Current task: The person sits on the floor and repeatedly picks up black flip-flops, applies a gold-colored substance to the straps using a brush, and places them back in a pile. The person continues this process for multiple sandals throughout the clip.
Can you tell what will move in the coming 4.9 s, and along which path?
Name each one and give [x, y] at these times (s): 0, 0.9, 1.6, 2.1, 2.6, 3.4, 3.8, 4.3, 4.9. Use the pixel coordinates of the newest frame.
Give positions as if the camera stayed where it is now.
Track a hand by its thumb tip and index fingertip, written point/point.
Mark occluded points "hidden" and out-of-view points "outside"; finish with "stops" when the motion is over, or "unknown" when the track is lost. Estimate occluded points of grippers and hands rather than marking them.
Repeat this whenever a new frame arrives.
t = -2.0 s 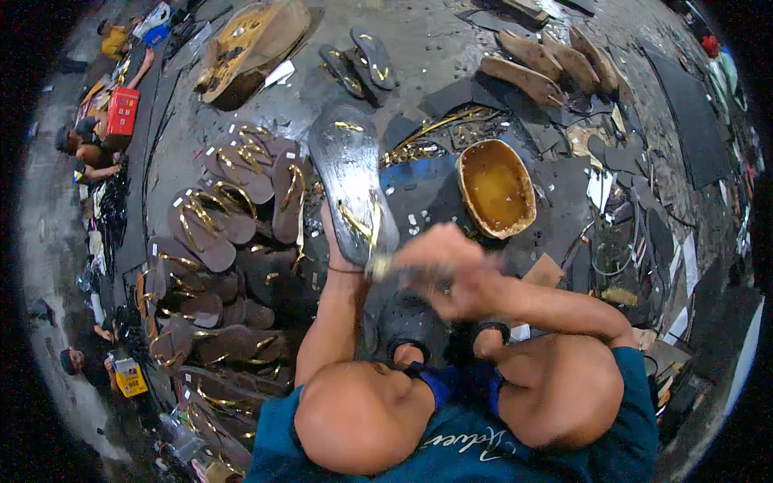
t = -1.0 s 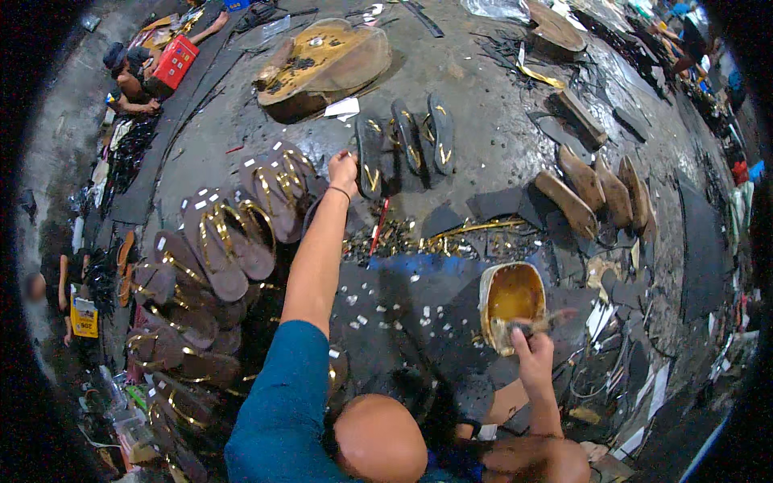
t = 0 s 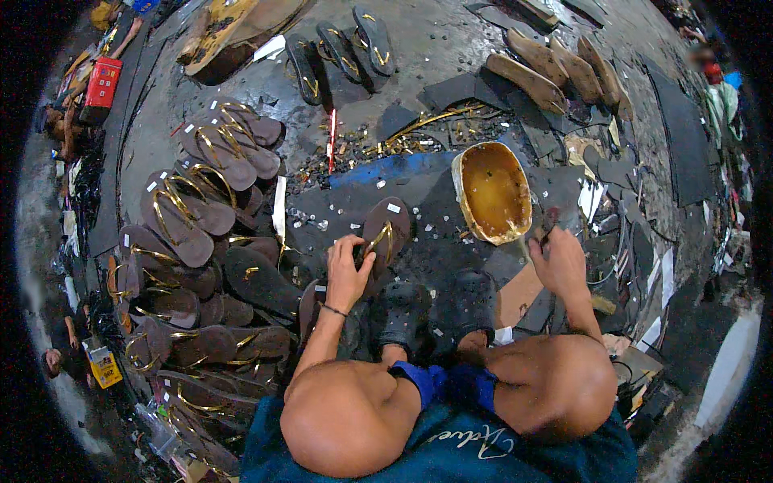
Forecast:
wooden-handled glue brush: [542, 232] [504, 166] [421, 267] [429, 186] [551, 181] [439, 291] [436, 266] [442, 304] [433, 262]
black-soled flip-flop with gold straps: [384, 239] [388, 201] [376, 220] [363, 229] [359, 296] [352, 184] [352, 184] [399, 182] [362, 178]
left hand: [363, 252]/[355, 239] [383, 161]/[407, 161] [338, 204]/[391, 185] [324, 206]/[365, 185] [319, 259]/[347, 251] [320, 192]/[362, 170] [323, 190]/[363, 173] [368, 187]/[408, 181] [318, 185]/[347, 166]
right hand: [534, 245]/[545, 235] [486, 177]/[483, 157] [418, 281]/[414, 261] [432, 205]/[431, 185] [519, 194]/[525, 187] [435, 292]/[415, 277] [417, 294]/[399, 268] [430, 288]/[409, 269] [415, 337]/[390, 328]

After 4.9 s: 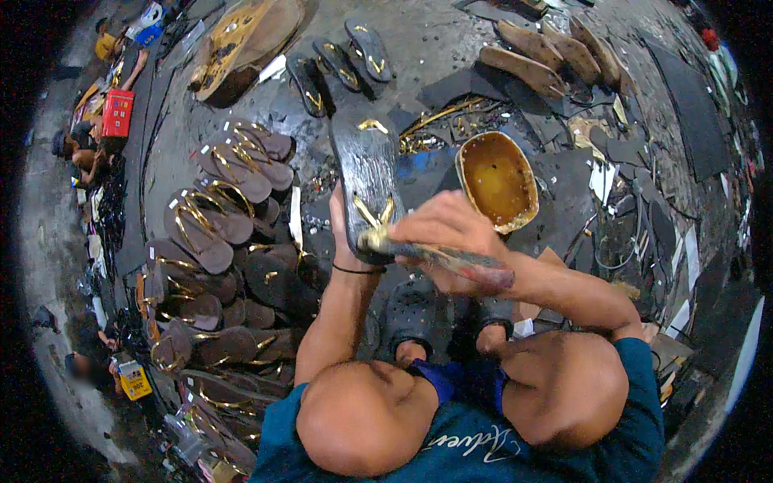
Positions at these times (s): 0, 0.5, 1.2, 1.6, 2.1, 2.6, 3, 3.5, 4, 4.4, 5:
wooden-handled glue brush: [432, 254] [523, 202] [529, 199] [530, 225] [437, 160] [442, 192] [449, 129] [517, 158] [544, 172] [560, 193] [432, 287]
black-soled flip-flop with gold straps: [367, 181] [402, 40] [411, 41] stops
black-soled flip-flop with gold straps: [262, 161] [262, 161] [230, 172] [378, 231] [395, 242] [381, 227] [393, 248] [362, 286] [361, 286] [358, 225] [346, 174]
left hand: [325, 191]/[351, 170] [397, 49]/[395, 42] [232, 159]/[214, 163] [397, 258]/[382, 234] [357, 186]/[386, 176] [334, 216]/[379, 194] [328, 213]/[377, 184] [318, 251]/[343, 241] [327, 269]/[353, 263] [332, 229]/[363, 223] [313, 194]/[350, 172]
right hand: [419, 329]/[391, 319] [499, 216]/[502, 200] [521, 212]/[533, 201] [529, 234]/[536, 226] [419, 180]/[414, 149] [431, 207]/[426, 190] [428, 160]/[429, 144] [497, 174]/[501, 163] [521, 196]/[533, 191] [563, 192]/[548, 192] [434, 275]/[406, 256]

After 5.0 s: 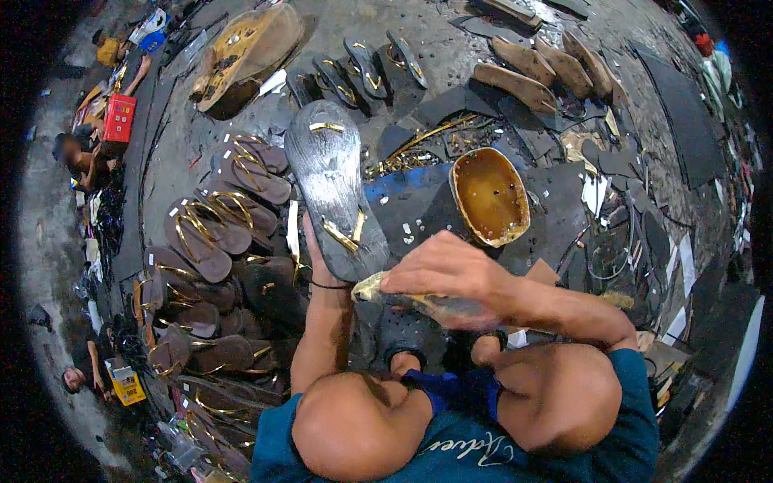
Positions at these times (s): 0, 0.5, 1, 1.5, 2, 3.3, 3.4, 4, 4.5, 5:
wooden-handled glue brush: [417, 298] [398, 347] [406, 306] [379, 243] [396, 267] [519, 177] [503, 177] [532, 197] [386, 220] [417, 141]
black-soled flip-flop with gold straps: [335, 191] [380, 184] [367, 196] [374, 199] [365, 179] [435, 49] stops
black-soled flip-flop with gold straps: [256, 178] [256, 178] [256, 178] [256, 178] [256, 178] [248, 182] [297, 212] [378, 247] [385, 281] [396, 255]
left hand: [304, 209]/[340, 188] [350, 190]/[382, 182] [339, 190]/[384, 183] [338, 209]/[374, 196] [343, 188]/[367, 180] [256, 177]/[252, 178] [310, 210]/[297, 201] [405, 276]/[393, 236] [345, 224]/[379, 208] [347, 226]/[379, 207]
right hand: [419, 287]/[391, 268] [398, 322]/[374, 318] [397, 296]/[367, 279] [391, 251]/[360, 228] [393, 277]/[369, 250] [509, 189]/[514, 178] [503, 185]/[509, 175] [537, 199]/[525, 203] [400, 229]/[379, 211] [405, 175]/[402, 155]

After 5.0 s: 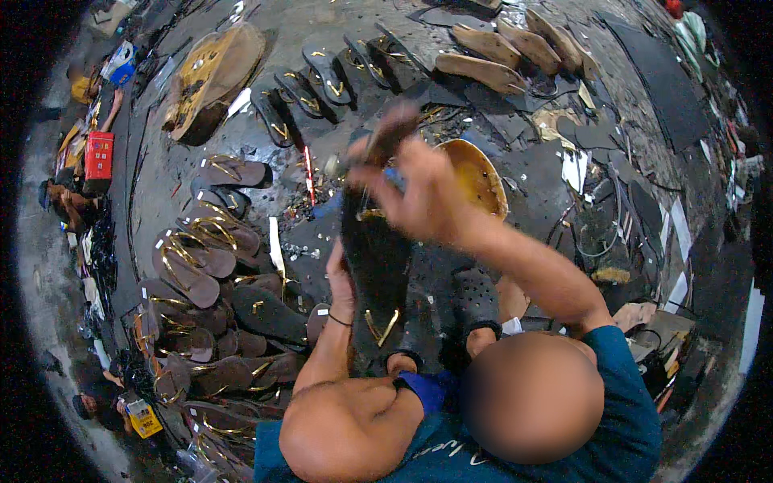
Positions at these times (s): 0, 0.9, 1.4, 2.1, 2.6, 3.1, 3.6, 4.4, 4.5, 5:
wooden-handled glue brush: [380, 145] [514, 166] [437, 177] [394, 295] [387, 366] [397, 327] [397, 57] [392, 294] [433, 244] [538, 199]
black-soled flip-flop with gold straps: [377, 260] [345, 303] [336, 209] [291, 210] [344, 198] [308, 206] [374, 229] [270, 183] [244, 155] [244, 134]
left hand: [326, 235]/[357, 212] [308, 331]/[330, 321] [320, 206]/[354, 192] [279, 215]/[306, 197] [327, 190]/[359, 184] [289, 212]/[310, 193] [352, 222]/[381, 213] [267, 187]/[280, 177] [242, 163]/[244, 157] [244, 162]/[232, 165]
right hand: [373, 180]/[367, 161] [491, 184]/[499, 173] [424, 192]/[416, 179] [379, 315]/[355, 301] [383, 330]/[354, 323] [392, 322]/[358, 315] [371, 102]/[366, 85] [390, 298]/[365, 287] [416, 267]/[407, 255] [530, 195]/[530, 197]

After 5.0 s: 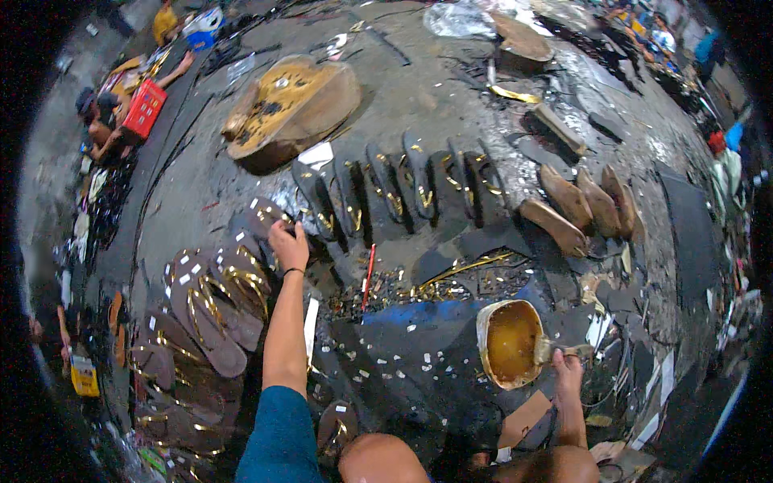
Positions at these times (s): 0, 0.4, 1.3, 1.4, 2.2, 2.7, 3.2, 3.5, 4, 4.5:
wooden-handled glue brush: [560, 353] [545, 342] [552, 359] [552, 359] [552, 359] [552, 359] [552, 359] [552, 359] [537, 337] [535, 344]
black-soled flip-flop with gold straps: [273, 221] [274, 257] [511, 403] [512, 396] [488, 373] [499, 386] [512, 386] [478, 385] [390, 386] [417, 367]
left hand: [298, 224]/[284, 221] [282, 270]/[273, 267] [519, 375]/[516, 331] [520, 368]/[517, 333] [353, 201]/[367, 191] [370, 240]/[388, 209] [524, 382]/[528, 340] [469, 395]/[469, 342] [390, 411]/[387, 390] [426, 396]/[430, 368]
right hand: [558, 353]/[556, 352] [555, 344]/[546, 352] [543, 389]/[545, 351] [542, 382]/[542, 348] [476, 391]/[513, 372] [488, 404]/[519, 385] [545, 371]/[542, 339] [505, 389]/[497, 362] [548, 329]/[538, 343] [527, 342]/[536, 333]

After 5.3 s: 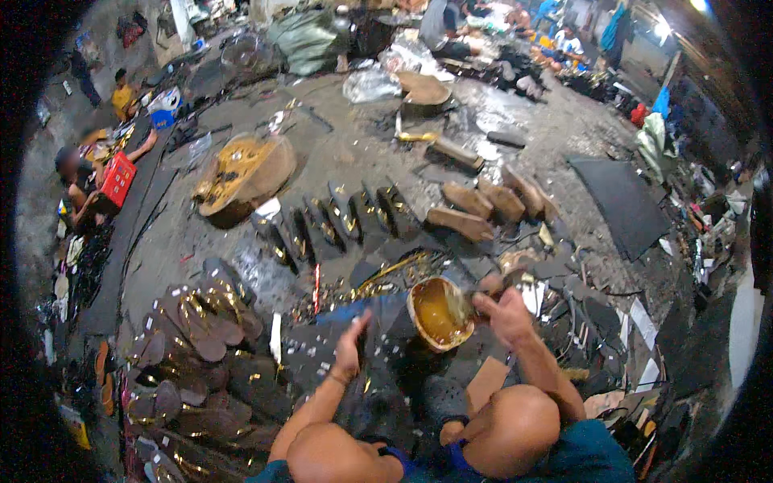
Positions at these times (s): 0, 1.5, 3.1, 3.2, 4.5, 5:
wooden-handled glue brush: [483, 290] [451, 299] [385, 360] [382, 380] [504, 320] [506, 353]
black-soled flip-flop with gold straps: [377, 332] [328, 364] [359, 296] [358, 293] [257, 256] [265, 256]
left hand: [357, 321]/[369, 311] [303, 340]/[328, 329] [343, 314]/[370, 309] [337, 308]/[366, 303] [254, 262]/[255, 259] [267, 274]/[259, 274]
right hand: [476, 297]/[476, 287] [428, 313]/[430, 303] [381, 359]/[361, 342] [382, 383]/[358, 370] [501, 319]/[498, 321] [510, 346]/[503, 350]

